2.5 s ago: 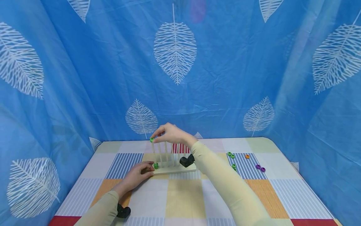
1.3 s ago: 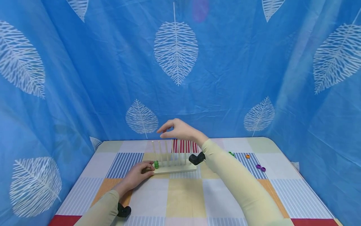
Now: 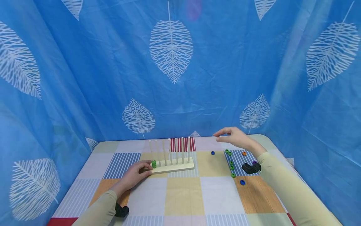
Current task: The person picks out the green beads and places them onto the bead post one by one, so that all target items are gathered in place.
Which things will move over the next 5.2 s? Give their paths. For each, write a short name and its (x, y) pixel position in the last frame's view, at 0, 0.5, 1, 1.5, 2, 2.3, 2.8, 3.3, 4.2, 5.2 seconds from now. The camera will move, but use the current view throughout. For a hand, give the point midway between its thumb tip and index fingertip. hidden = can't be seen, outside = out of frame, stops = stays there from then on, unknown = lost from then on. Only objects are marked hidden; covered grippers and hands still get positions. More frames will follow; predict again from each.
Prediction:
green bead: (230, 154) (230, 154) (230, 154) (230, 154) (230, 154) (230, 154) (229, 153) (229, 153) (229, 153) (226, 139)
right hand: (217, 138) (227, 145) (230, 147) (231, 150) (232, 153) (232, 153) (232, 154) (232, 154) (232, 154) (229, 141)

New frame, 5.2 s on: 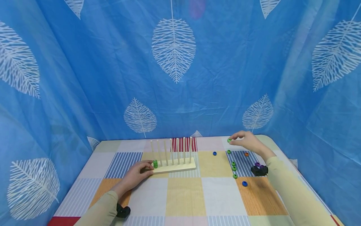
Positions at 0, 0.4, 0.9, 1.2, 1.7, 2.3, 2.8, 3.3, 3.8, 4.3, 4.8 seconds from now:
green bead: (229, 141) (220, 134) (205, 132) (196, 132) (185, 133) (171, 133) (161, 134) (155, 135) (153, 138) (151, 138) (152, 147)
right hand: (232, 142) (223, 135) (207, 133) (199, 133) (187, 134) (173, 134) (163, 135) (157, 137) (154, 139) stops

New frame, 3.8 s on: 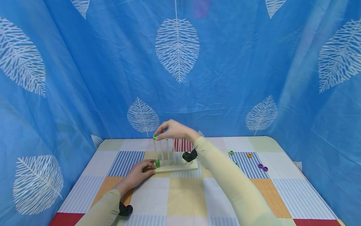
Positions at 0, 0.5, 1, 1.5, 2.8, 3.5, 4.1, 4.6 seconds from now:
green bead: (155, 137) (153, 138) (155, 146) (157, 159) stops
right hand: (157, 138) (155, 139) (155, 140) (162, 134) (219, 136) (230, 146) (234, 151) (234, 153)

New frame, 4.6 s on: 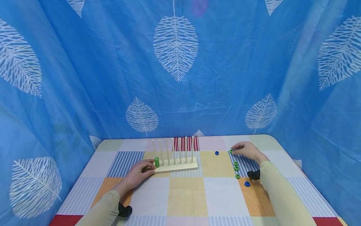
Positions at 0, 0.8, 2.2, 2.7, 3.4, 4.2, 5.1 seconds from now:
green bead: (231, 151) (231, 151) (231, 151) (231, 151) (231, 151) (231, 150) (222, 133)
right hand: (234, 152) (234, 152) (234, 152) (234, 152) (234, 152) (233, 151) (223, 134)

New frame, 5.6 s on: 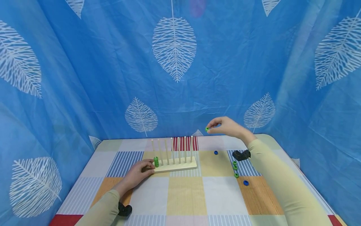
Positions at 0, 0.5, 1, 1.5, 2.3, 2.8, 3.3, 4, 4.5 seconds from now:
green bead: (208, 129) (198, 128) (191, 128) (183, 129) (168, 132) (160, 133) (156, 134) (152, 137) (152, 139)
right hand: (209, 130) (200, 129) (192, 130) (184, 131) (169, 134) (161, 135) (157, 135) (153, 138) (153, 139)

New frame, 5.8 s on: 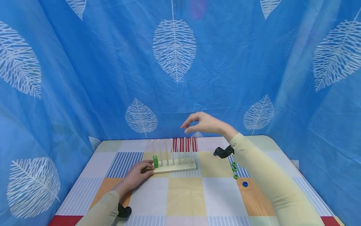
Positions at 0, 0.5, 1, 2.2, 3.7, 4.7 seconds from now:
right hand: (185, 130) (207, 138) (218, 146) (233, 158) (237, 165) (235, 164)

